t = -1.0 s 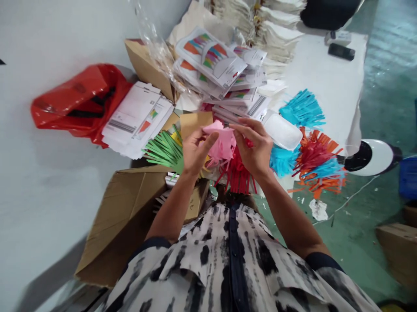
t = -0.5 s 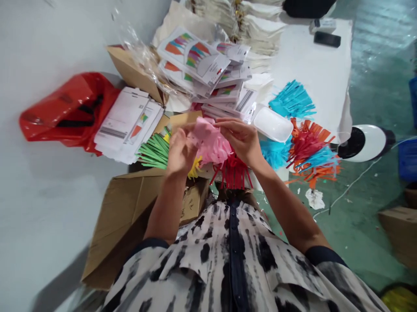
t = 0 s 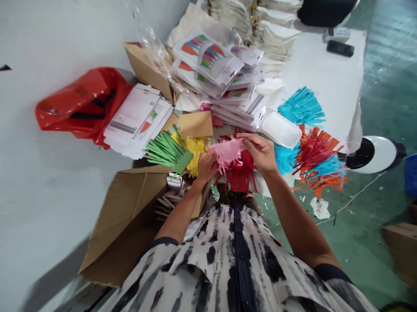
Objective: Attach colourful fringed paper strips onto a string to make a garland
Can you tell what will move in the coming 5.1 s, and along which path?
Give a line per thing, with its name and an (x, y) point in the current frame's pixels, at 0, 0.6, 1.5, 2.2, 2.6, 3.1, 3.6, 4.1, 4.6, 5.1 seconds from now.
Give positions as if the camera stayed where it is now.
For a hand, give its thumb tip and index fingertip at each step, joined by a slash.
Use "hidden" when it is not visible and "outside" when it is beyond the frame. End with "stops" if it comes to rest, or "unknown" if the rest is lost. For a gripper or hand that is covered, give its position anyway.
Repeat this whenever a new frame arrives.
pink fringed tissue paper sheet: (229, 151) (273, 151) (309, 174) (314, 198) (314, 197) (292, 180) (280, 184) stops
right hand: (243, 140)/(238, 137) (301, 147)/(301, 140) (324, 181)/(324, 171) (319, 195)/(309, 196) (332, 195)/(330, 197) (303, 189)/(295, 182) (287, 197)/(283, 195) (285, 198)/(282, 197) (286, 189)/(286, 193) (286, 186)/(287, 189)

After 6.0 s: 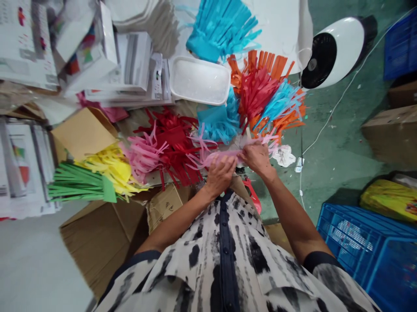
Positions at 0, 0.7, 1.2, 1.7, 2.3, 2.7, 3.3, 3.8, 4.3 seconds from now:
left hand: (230, 169)/(236, 158) (209, 169)/(213, 167) (232, 165)/(234, 161) (232, 166)/(234, 160) (220, 158)/(216, 161) (219, 156)/(216, 154) (221, 167)/(228, 162) (230, 162)/(232, 161) (229, 159)/(229, 158)
right hand: (239, 152)/(244, 154) (249, 167)/(241, 160) (245, 163)/(242, 161) (243, 161)/(238, 160) (244, 155)/(245, 156) (243, 154)/(245, 154) (255, 164)/(249, 158) (238, 159)/(235, 157) (238, 158)/(235, 157)

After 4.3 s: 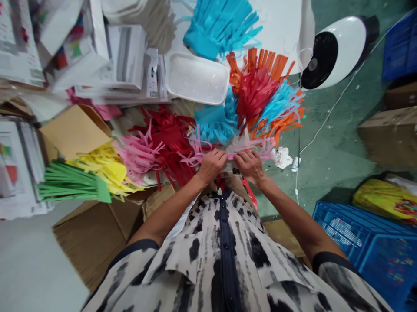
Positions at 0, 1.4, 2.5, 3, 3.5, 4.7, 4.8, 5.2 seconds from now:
right hand: (236, 159)/(233, 157) (238, 163)/(232, 157) (234, 157)/(230, 155) (233, 155)/(234, 156) (236, 155)/(235, 158) (245, 151)/(243, 151) (243, 153)/(239, 152) (232, 155)/(229, 156)

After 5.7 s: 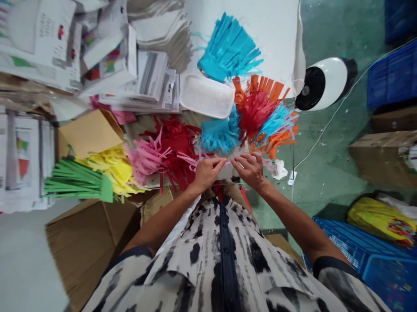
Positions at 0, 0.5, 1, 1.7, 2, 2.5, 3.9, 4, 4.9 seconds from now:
pink fringed tissue paper sheet: (229, 162) (221, 168) (197, 156) (189, 156) (191, 158) (194, 150) (201, 164) (200, 165) (206, 171)
left hand: (229, 162)/(229, 164) (229, 161)/(226, 161) (194, 139)/(193, 141) (194, 143)/(191, 140) (192, 144)/(193, 145) (201, 143)/(202, 144) (215, 156)/(216, 156) (215, 156)/(216, 156) (218, 163)/(219, 164)
right hand: (235, 163)/(229, 162) (228, 153)/(227, 156) (208, 157)/(207, 160) (210, 108)/(207, 109) (216, 108)/(214, 111) (203, 133)/(204, 137) (219, 151)/(217, 152) (218, 151)/(216, 152) (220, 160)/(220, 160)

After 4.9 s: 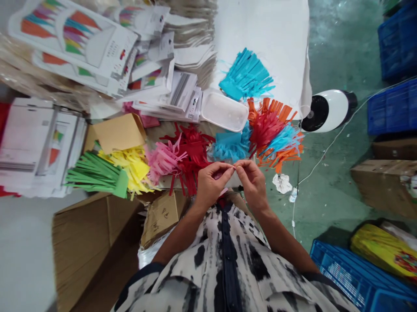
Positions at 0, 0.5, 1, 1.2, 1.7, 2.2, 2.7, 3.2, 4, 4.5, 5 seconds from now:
pink fringed tissue paper sheet: (223, 176) (225, 178) (223, 179) (220, 181) (219, 189) (208, 194) (226, 193) (247, 184) (265, 116) (254, 126) (254, 126)
left hand: (235, 169)/(234, 171) (236, 174)/(236, 174) (233, 175)/(234, 175) (233, 175)/(232, 175) (234, 193)/(234, 192) (220, 208)/(219, 206) (229, 205)/(230, 205) (250, 192)/(247, 197) (195, 181)/(198, 183) (153, 157)/(149, 156) (156, 159)/(159, 162)
right hand: (238, 167)/(236, 168) (240, 171)/(237, 171) (237, 172)/(235, 173) (236, 173)/(234, 173) (239, 193)/(236, 194) (226, 210)/(224, 204) (228, 203)/(228, 200) (255, 188)/(249, 182) (255, 148)/(248, 140) (182, 152)/(178, 152) (206, 175)/(202, 175)

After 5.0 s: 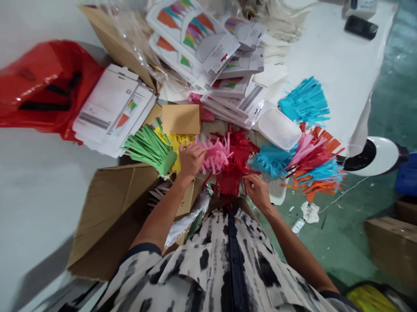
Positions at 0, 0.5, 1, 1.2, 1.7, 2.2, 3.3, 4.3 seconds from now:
pink fringed tissue paper sheet: (214, 154) (215, 157) (207, 160) (204, 155) (201, 156) (251, 202) (272, 188) (269, 194)
left hand: (207, 151)/(207, 154) (208, 156)/(213, 149) (183, 161)/(187, 161) (182, 162)/(183, 159) (164, 156)/(170, 151) (265, 211)/(259, 191) (259, 192)/(279, 182) (259, 199)/(271, 195)
right hand: (247, 180)/(241, 178) (225, 156)/(224, 152) (215, 151)/(220, 155) (207, 152)/(216, 157) (212, 153)/(223, 155) (273, 200)/(279, 201) (281, 201)/(275, 193) (276, 204)/(271, 199)

